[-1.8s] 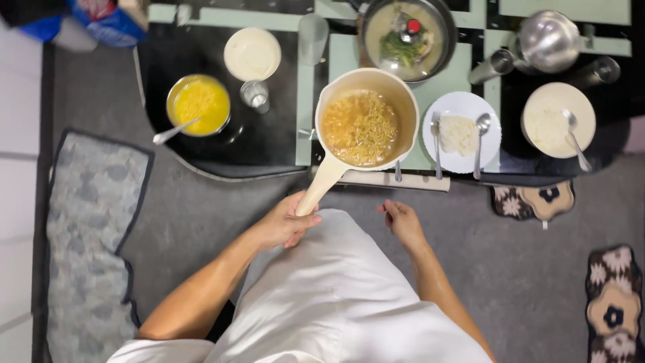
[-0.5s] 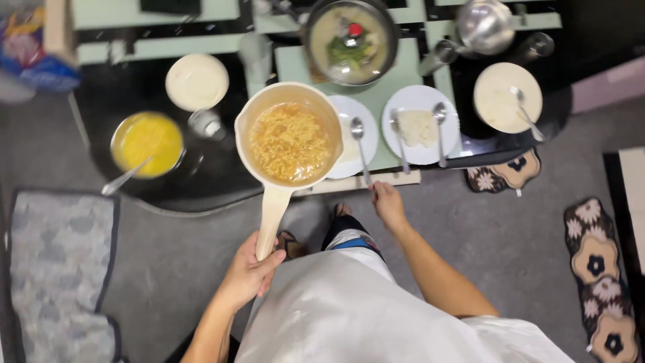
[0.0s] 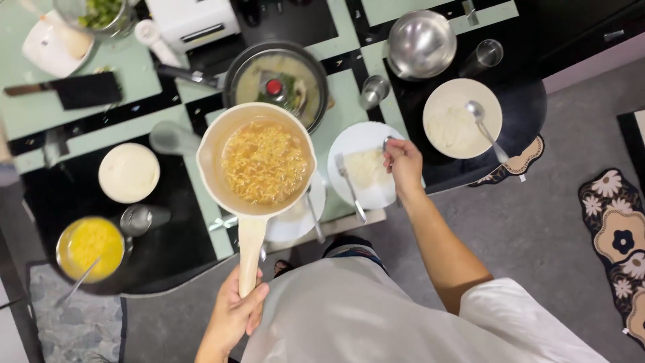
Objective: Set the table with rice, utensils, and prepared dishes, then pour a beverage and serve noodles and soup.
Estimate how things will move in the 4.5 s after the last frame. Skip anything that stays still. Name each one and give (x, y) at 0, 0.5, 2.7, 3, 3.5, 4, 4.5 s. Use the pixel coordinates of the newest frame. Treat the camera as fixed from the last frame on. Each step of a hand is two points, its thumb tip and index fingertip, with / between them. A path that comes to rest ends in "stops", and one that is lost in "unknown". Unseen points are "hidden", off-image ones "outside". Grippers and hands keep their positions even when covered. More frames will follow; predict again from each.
cream saucepan of noodles: (257, 159) (276, 110) (208, 141) (208, 127) (192, 125) (118, 135) (78, 144)
left hand: (265, 286)/(261, 276) (296, 233)/(291, 228) (256, 252)/(250, 246) (255, 238)/(251, 233) (231, 243)/(224, 238) (173, 274)/(169, 265) (139, 292)/(137, 278)
right hand: (388, 147)/(387, 144) (416, 82)/(428, 78) outside unknown

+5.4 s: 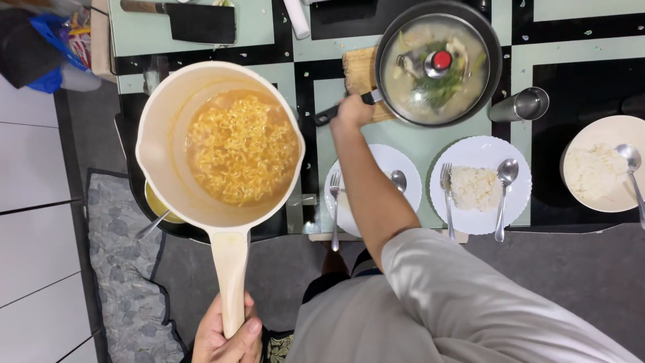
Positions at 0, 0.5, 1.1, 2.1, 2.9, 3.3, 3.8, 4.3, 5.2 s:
cream saucepan of noodles: (221, 146) (248, 158) (290, 170) (402, 115) (428, 100) (428, 100) (428, 100) (428, 100) (488, 71)
black frying pan of fish soup: (438, 64) (425, 63) (452, 106) (614, 220) (594, 274) (584, 273) (601, 268) (631, 268) outside
glass lid with red knob: (437, 64) (424, 60) (451, 106) (607, 224) (591, 279) (583, 280) (602, 277) (625, 274) outside
wooden board: (367, 79) (367, 79) (367, 79) (367, 79) (367, 79) (367, 79) (367, 79) (367, 79) (471, 84)
steel tumbler: (521, 105) (521, 105) (521, 105) (521, 105) (521, 105) (529, 134) (519, 141) (521, 136) (521, 136)
left hand: (258, 323)/(251, 302) (274, 309)/(269, 297) (303, 282)/(296, 278) (356, 197)/(353, 189) (458, 153)/(467, 131) (512, 147)/(550, 110) (506, 159)/(534, 126) (335, 96)/(338, 96) (412, 84)/(409, 74)
right hand: (352, 92)/(356, 90) (368, 127)/(371, 128) (419, 207)/(424, 202) (533, 342)/(540, 324) (487, 354)/(498, 343) (499, 353)/(506, 342) (515, 349)/(522, 338) (524, 348)/(534, 336) outside/(538, 354)

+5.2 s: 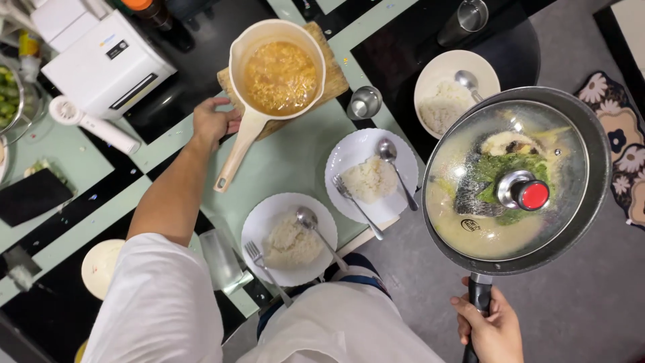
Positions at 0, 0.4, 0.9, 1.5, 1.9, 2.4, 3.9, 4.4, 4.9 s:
cream saucepan of noodles: (277, 70) (316, 39) (348, 20) outside stops
black frying pan of fish soup: (517, 180) (529, 178) (523, 163) (445, 132) (317, 164) (197, 182) (195, 139) (205, 125) (176, 146)
glass lid with red knob: (518, 189) (529, 187) (521, 172) (446, 146) (318, 178) (199, 189) (194, 141) (203, 125) (167, 145)
wooden board: (287, 79) (316, 49) (330, 39) (310, 28) stops
frosted plastic cup: (220, 257) (220, 257) (220, 257) (220, 257) (220, 257) (178, 274) hidden hidden hidden
left hand: (238, 110)/(231, 102) (268, 77)/(262, 66) (291, 63)/(282, 52) (198, 186)/(181, 174) (214, 286)/(184, 266) (205, 296)/(177, 273) (159, 271)/(157, 249) (145, 279)/(137, 255) (158, 260)/(136, 225)
right hand: (455, 301)/(463, 283) (457, 299)/(467, 281) (454, 294)/(466, 272) (411, 280)/(422, 257) (336, 304)/(341, 278) (249, 282)/(256, 270) (189, 219)/(199, 214) (162, 183)/(177, 186) (164, 157)/(162, 136)

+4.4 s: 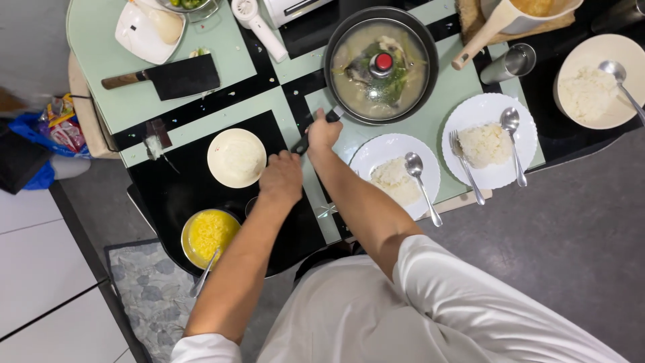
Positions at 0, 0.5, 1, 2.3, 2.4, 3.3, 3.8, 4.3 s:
black frying pan of fish soup: (381, 67) (374, 70) (384, 72) (353, 62) stops
glass lid with red knob: (381, 66) (368, 66) (380, 67) (132, 81) (131, 86) (137, 84) stops
left hand: (292, 183)/(291, 160) (318, 166)/(313, 129) (314, 43)/(314, 40) (88, 223)/(64, 208) (79, 237)/(55, 222) (202, 240)/(175, 216) (242, 278)/(248, 197) outside
right hand: (317, 108)/(323, 118) (357, 77)/(367, 57) (376, 70)/(385, 54) (140, 93)/(124, 75) (136, 99)/(124, 83) (248, 141)/(238, 115) outside/(597, 184) (607, 308)/outside

